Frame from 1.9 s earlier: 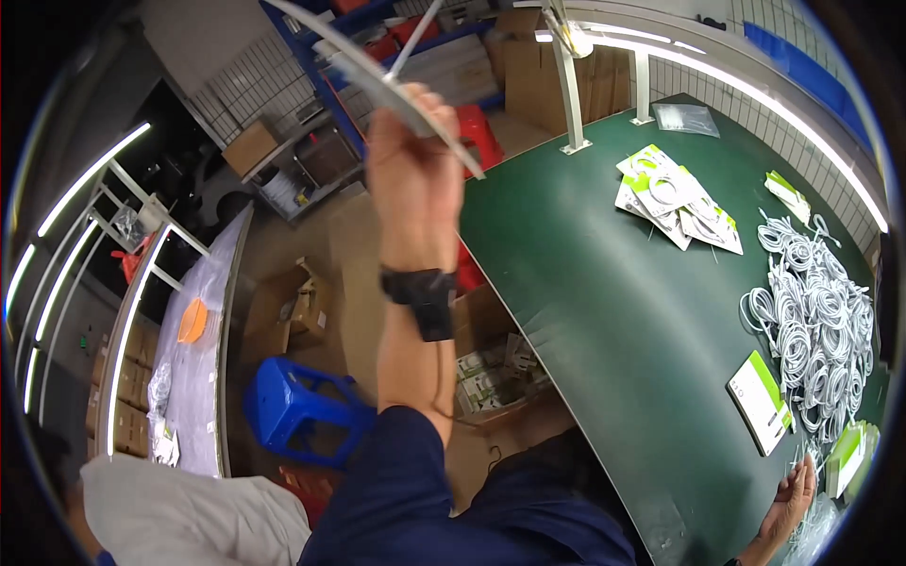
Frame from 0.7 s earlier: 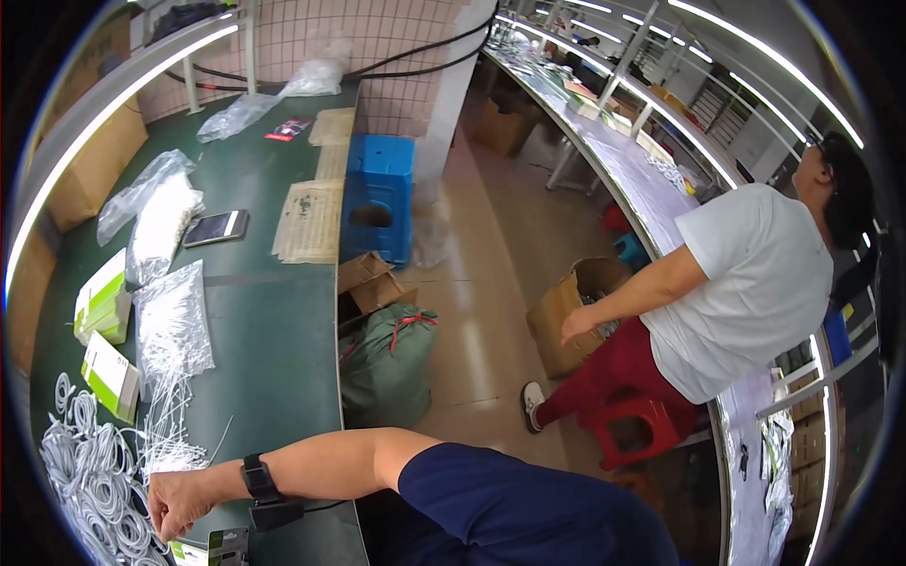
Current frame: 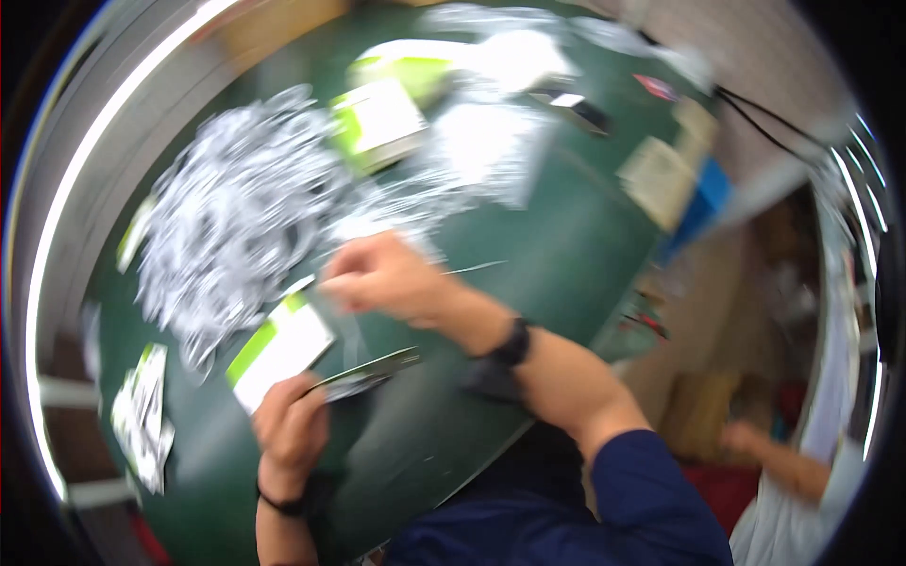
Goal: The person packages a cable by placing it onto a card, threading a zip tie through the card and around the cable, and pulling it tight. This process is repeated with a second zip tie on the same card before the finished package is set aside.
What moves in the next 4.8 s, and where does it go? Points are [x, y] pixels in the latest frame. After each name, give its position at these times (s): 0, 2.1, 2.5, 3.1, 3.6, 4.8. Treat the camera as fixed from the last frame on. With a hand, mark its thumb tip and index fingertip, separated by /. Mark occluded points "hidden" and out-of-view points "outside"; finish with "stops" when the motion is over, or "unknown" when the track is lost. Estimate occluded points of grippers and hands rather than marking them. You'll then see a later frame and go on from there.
green and white packaging card: [361, 374] [370, 382] [371, 380] [374, 378] hidden [340, 383]
coiled white USB cable: [357, 388] [356, 399] [357, 398] [362, 394] hidden [317, 404]
white zip tie: [354, 333] [343, 342] [341, 345] [356, 391] [417, 384] hidden
left hand: [317, 394]/[319, 394] [337, 408]/[333, 405] [337, 407]/[332, 406] [338, 405]/[334, 402] [371, 391]/[361, 394] [288, 398]/[284, 394]
right hand: [327, 290]/[327, 292] [329, 326]/[337, 326] [327, 330]/[336, 331] [337, 371]/[340, 366] [375, 345]/[378, 334] [303, 266]/[298, 256]

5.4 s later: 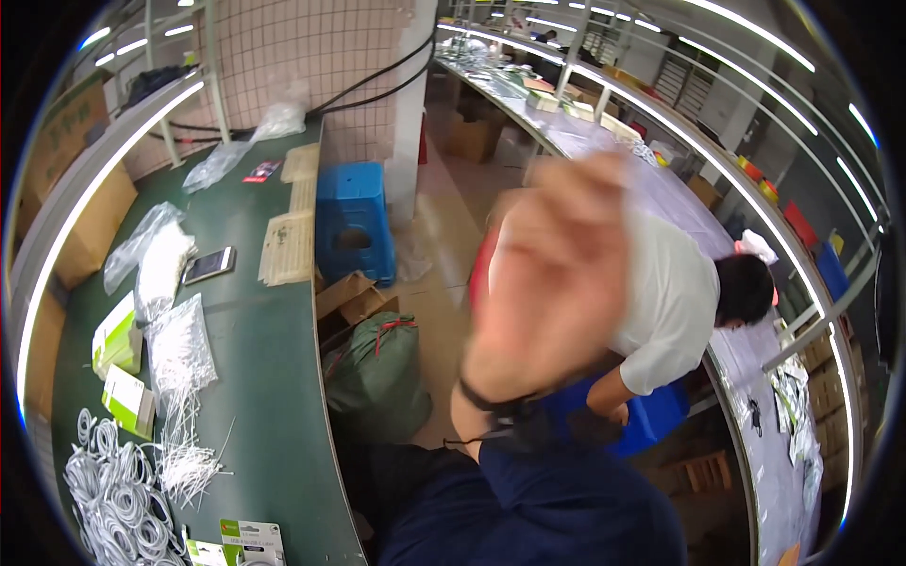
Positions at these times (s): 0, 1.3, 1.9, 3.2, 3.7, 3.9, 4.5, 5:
green and white packaging card: [252, 543] [264, 544] [273, 545] [263, 516] hidden hidden hidden hidden
coiled white USB cable: [256, 560] outside outside hidden hidden hidden hidden hidden
left hand: outside outside outside [256, 559]/[253, 560] [250, 543]/[248, 543] [247, 547]/[245, 545] [245, 554]/[243, 554] [240, 552]/[237, 551]
right hand: [626, 219]/[621, 146] [298, 516]/[286, 508] [307, 517]/[295, 509] [375, 385]/[347, 371] [297, 481]/[290, 473] [292, 478]/[286, 470] [289, 483]/[288, 477] [287, 484]/[287, 479]

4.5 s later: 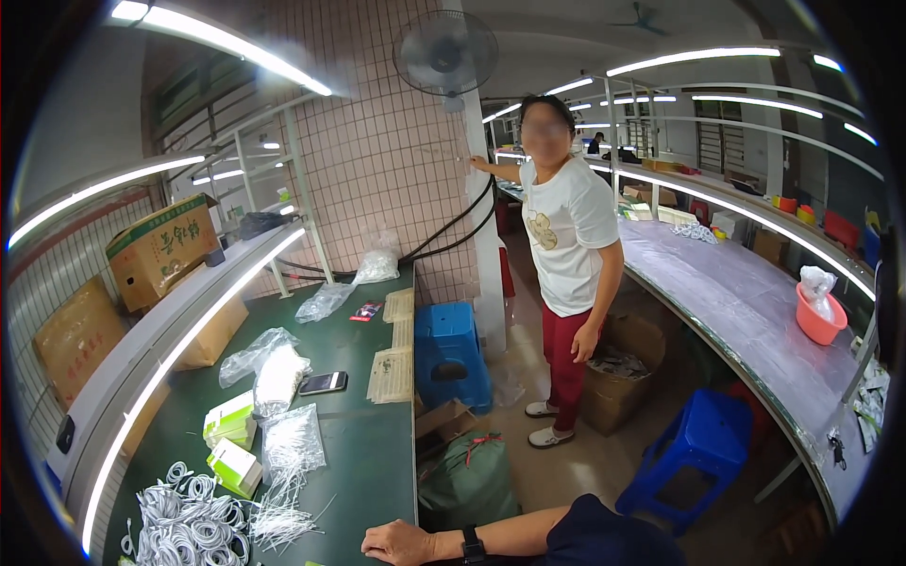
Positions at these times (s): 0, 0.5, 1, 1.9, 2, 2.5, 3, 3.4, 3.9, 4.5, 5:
right hand: [368, 554]/[369, 551] [366, 555]/[367, 552] [367, 555]/[369, 551] outside outside outside outside outside outside outside outside

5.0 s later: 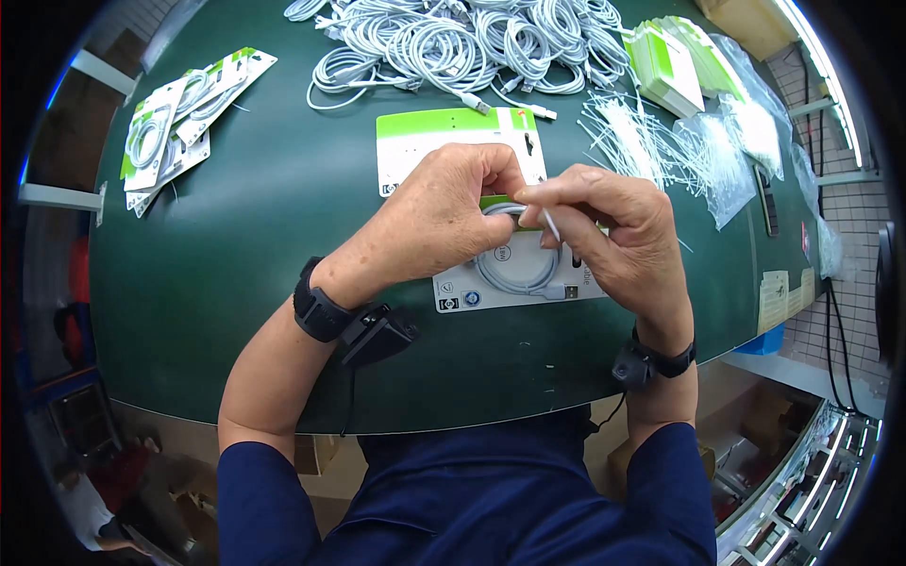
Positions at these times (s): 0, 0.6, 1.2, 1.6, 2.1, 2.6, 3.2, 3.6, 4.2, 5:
green and white packaging card: [520, 262] [518, 238] [515, 233] [513, 237] [511, 240] [512, 234] [552, 249] [557, 256] [550, 255] [558, 259]
coiled white USB cable: [515, 252] [509, 233] [507, 228] [506, 231] [501, 238] [500, 229] [513, 254] [518, 261] [514, 252] [537, 267]
white zip tie: [548, 221] [548, 181] [548, 193] [539, 199] [528, 195] [522, 195] [516, 242] [520, 255] [525, 190] [536, 200]
left hand: [502, 218]/[510, 207] [494, 201]/[516, 190] [492, 192]/[516, 180] [494, 201]/[519, 187] [497, 205]/[515, 190] [487, 204]/[510, 193] [488, 229]/[524, 213] [490, 236]/[527, 227] [488, 238]/[535, 219] [524, 254]/[550, 231]
right hand: [542, 214]/[526, 196] [552, 218]/[545, 200] [542, 218]/[555, 220] [535, 218]/[537, 220] [531, 221]/[519, 212] [538, 216]/[537, 220] [557, 201]/[535, 200] [534, 220]/[524, 224] [525, 176]/[525, 194] [521, 176]/[526, 191]

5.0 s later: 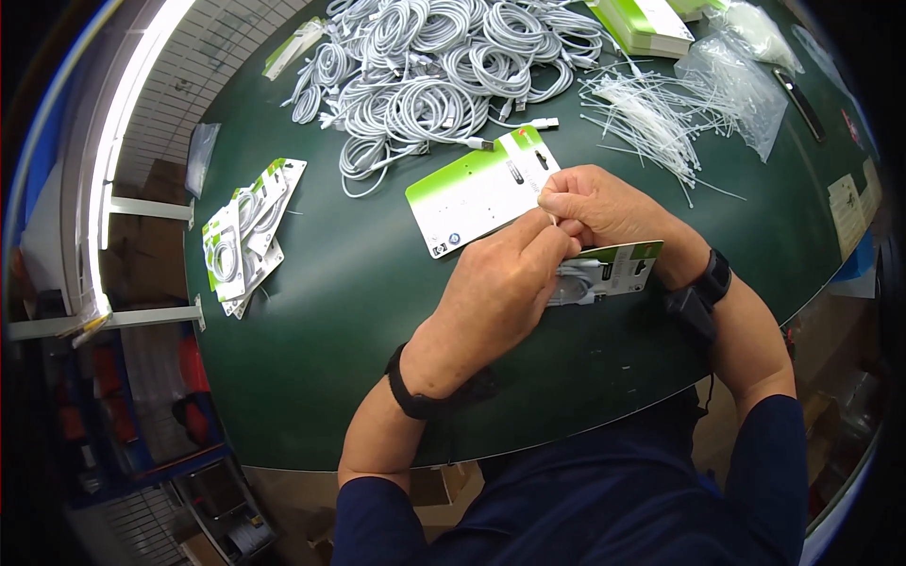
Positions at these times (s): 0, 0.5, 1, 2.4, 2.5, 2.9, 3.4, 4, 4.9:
green and white packaging card: [587, 272] [510, 176] [519, 186] [515, 206] [516, 204] [542, 148] [545, 210] [530, 210] [535, 216]
coiled white USB cable: [569, 286] [505, 208] [516, 213] [520, 251] [521, 244] [532, 182] [533, 226] [536, 215] [539, 223]
left hand: [556, 276]/[569, 249] [490, 201]/[478, 180] [494, 189]/[497, 175] [519, 213]/[528, 195] [517, 210]/[524, 184] [521, 201]/[508, 165] [519, 226]/[499, 166] [520, 201]/[455, 138] [530, 210]/[525, 180]
right hand: [536, 201]/[547, 213] [584, 140]/[553, 135] [542, 205]/[528, 171] [533, 225]/[515, 177] [534, 221]/[517, 173] [565, 167]/[554, 124] [605, 128]/[630, 51] [558, 187]/[555, 129] [549, 200]/[540, 173]

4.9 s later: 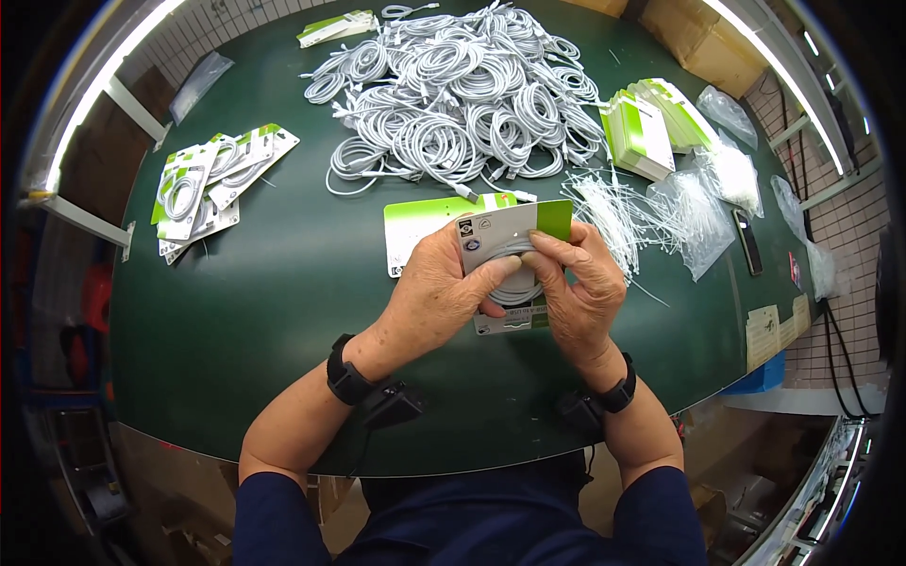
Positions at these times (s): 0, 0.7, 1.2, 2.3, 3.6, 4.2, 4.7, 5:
green and white packaging card: [512, 266] [471, 194] [469, 202] [488, 231] [491, 231] [481, 232] [494, 256] [494, 279]
coiled white USB cable: [514, 273] [478, 208] [483, 206] hidden hidden hidden hidden [503, 290]
white zip tie: hidden [601, 218] [559, 231] [612, 234] [595, 305] [572, 297] hidden hidden
left hand: [513, 259]/[512, 234] [448, 198]/[454, 169] [457, 204]/[466, 180] [492, 264]/[477, 244] [501, 280]/[488, 261] [506, 286]/[489, 267] [486, 289]/[494, 274] [496, 267]/[493, 254]
right hand: [528, 257]/[533, 232] [600, 222]/[600, 208] [586, 244]/[588, 241] [622, 201]/[622, 196] [538, 277]/[553, 265] [525, 278]/[533, 268] [512, 300]/[520, 287] [537, 283]/[534, 264]

